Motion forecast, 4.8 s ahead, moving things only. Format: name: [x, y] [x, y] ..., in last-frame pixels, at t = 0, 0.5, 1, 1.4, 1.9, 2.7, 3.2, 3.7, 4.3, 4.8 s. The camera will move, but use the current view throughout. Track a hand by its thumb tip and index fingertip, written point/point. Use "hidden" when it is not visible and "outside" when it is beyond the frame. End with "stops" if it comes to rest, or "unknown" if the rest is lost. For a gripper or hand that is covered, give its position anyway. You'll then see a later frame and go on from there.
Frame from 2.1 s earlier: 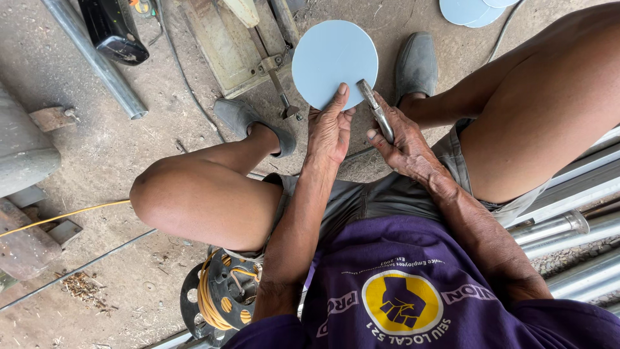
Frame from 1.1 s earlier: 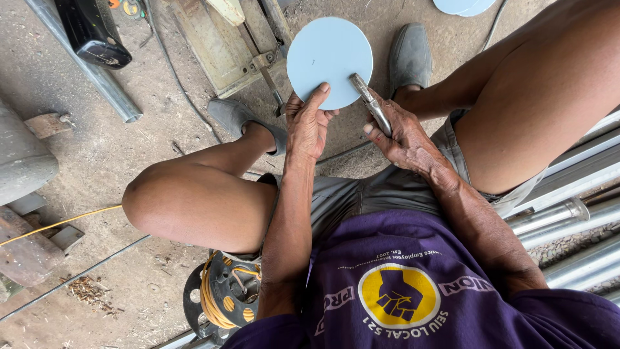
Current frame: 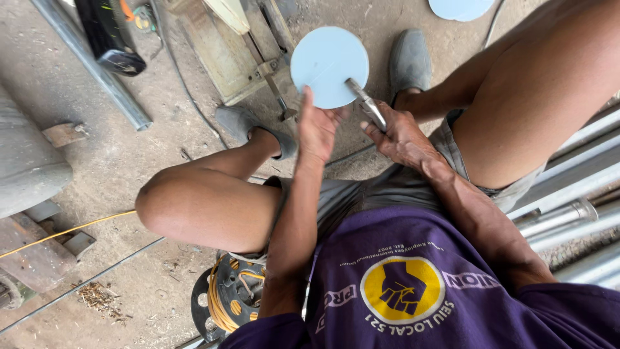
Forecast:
light blue metal disc: [329, 67] outside outside outside [405, 11] [381, 16] outside outside outside outside
silver locking pliers: [370, 107] [394, 73] [409, 69] [407, 76] [406, 87] [387, 89] [321, 60] [280, 34] [274, 31] [289, 24]
left hand: [307, 90]/[330, 84] [412, 155]/[402, 113] [413, 148]/[403, 128] [81, 35]/[51, 26] outside outside/[113, 1] outside outside outside outside
right hand: [368, 117]/[368, 102] [371, 86]/[380, 74] [385, 80]/[399, 59] [383, 90]/[392, 80] [384, 86]/[392, 90] [368, 97]/[380, 101] [312, 81]/[319, 71] [268, 35]/[284, 34] [274, 19]/[273, 34] [283, 44]/[290, 37]

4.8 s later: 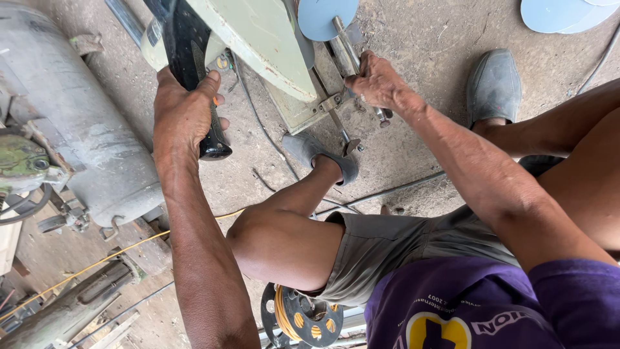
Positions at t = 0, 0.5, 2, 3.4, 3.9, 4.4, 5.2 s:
light blue metal disc: [327, 13] [335, 2] [324, 4] [325, 15] [328, 17] [331, 20] [316, 5]
silver locking pliers: [355, 64] [362, 58] [368, 54] [371, 11] [380, 9] [389, 8] [337, 50]
left hand: [216, 75]/[188, 63] [215, 74]/[188, 62] [222, 88]/[186, 77] [219, 79]/[184, 70] [218, 80]/[182, 71] [219, 80]/[183, 68] [219, 77]/[188, 69]
right hand: [348, 83]/[355, 76] [358, 59]/[363, 67] [364, 78]/[372, 70] [392, 28]/[386, 17] unknown

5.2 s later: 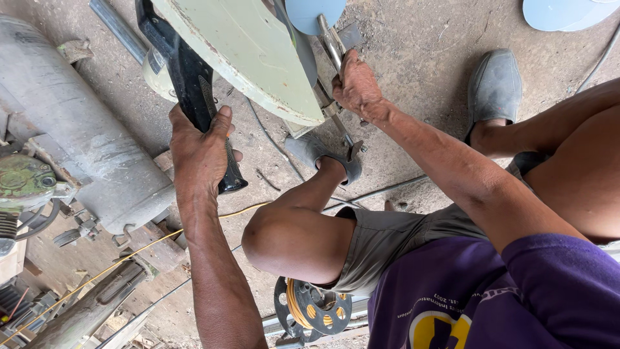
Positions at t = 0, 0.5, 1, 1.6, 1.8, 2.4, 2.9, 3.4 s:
light blue metal disc: [315, 12] [322, 18] [328, 24] [326, 22] [327, 20] [335, 9] [323, 15] [330, 24]
silver locking pliers: [338, 56] [336, 76] [342, 80] [359, 69] [370, 58] [391, 7] [373, 4] [383, 0]
right hand: [339, 80]/[347, 63] [337, 95]/[346, 79] [343, 105]/[352, 91] [367, 89]/[371, 74] [378, 79]/[380, 67] [408, 20]/[401, 6] [390, 15]/[396, 7] [399, 10]/outside

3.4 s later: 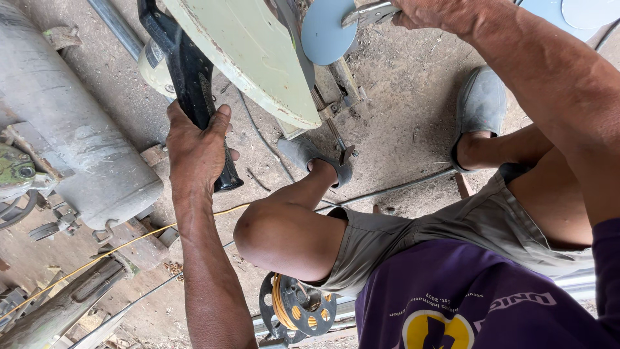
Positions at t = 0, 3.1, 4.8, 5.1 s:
light blue metal disc: [328, 30] [311, 7] hidden hidden
silver locking pliers: [382, 11] [351, 4] hidden hidden
right hand: [396, 22]/[400, 10] [373, 11]/[363, 0] unknown

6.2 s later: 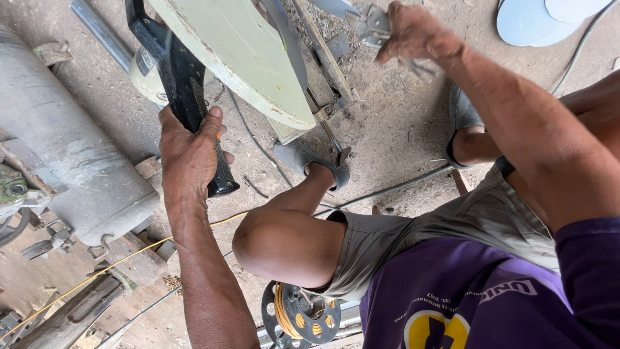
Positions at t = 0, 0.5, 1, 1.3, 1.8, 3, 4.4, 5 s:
light blue metal disc: [335, 7] [310, 7] [304, 7] [309, 11] [319, 27] [312, 15] [308, 10] [322, 28]
silver locking pliers: [379, 30] [342, 46] [322, 55] [333, 62] [375, 39] [364, 9] [368, 46] [385, 35]
right hand: [379, 56]/[380, 33] [347, 63]/[339, 28] [332, 85]/[325, 31] [336, 77]/[336, 39] [383, 54]/[356, 36] [384, 19]/outside [351, 62]/[347, 50] [376, 57]/[370, 44]

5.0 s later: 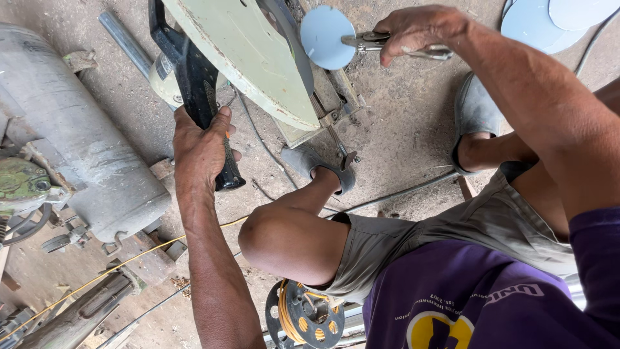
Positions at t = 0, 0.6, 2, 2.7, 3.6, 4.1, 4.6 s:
light blue metal disc: [328, 37] [330, 31] [323, 61] [331, 43] [337, 52] [317, 68] [321, 52]
silver locking pliers: [389, 44] [396, 40] [366, 93] [350, 91] [372, 107] [352, 115] [342, 97]
right hand: [380, 64]/[375, 52] [387, 64]/[389, 50] [358, 103]/[363, 89] [345, 98]/[346, 87] [362, 117]/[358, 99] [343, 129]/[345, 107] [337, 109]/[344, 86]

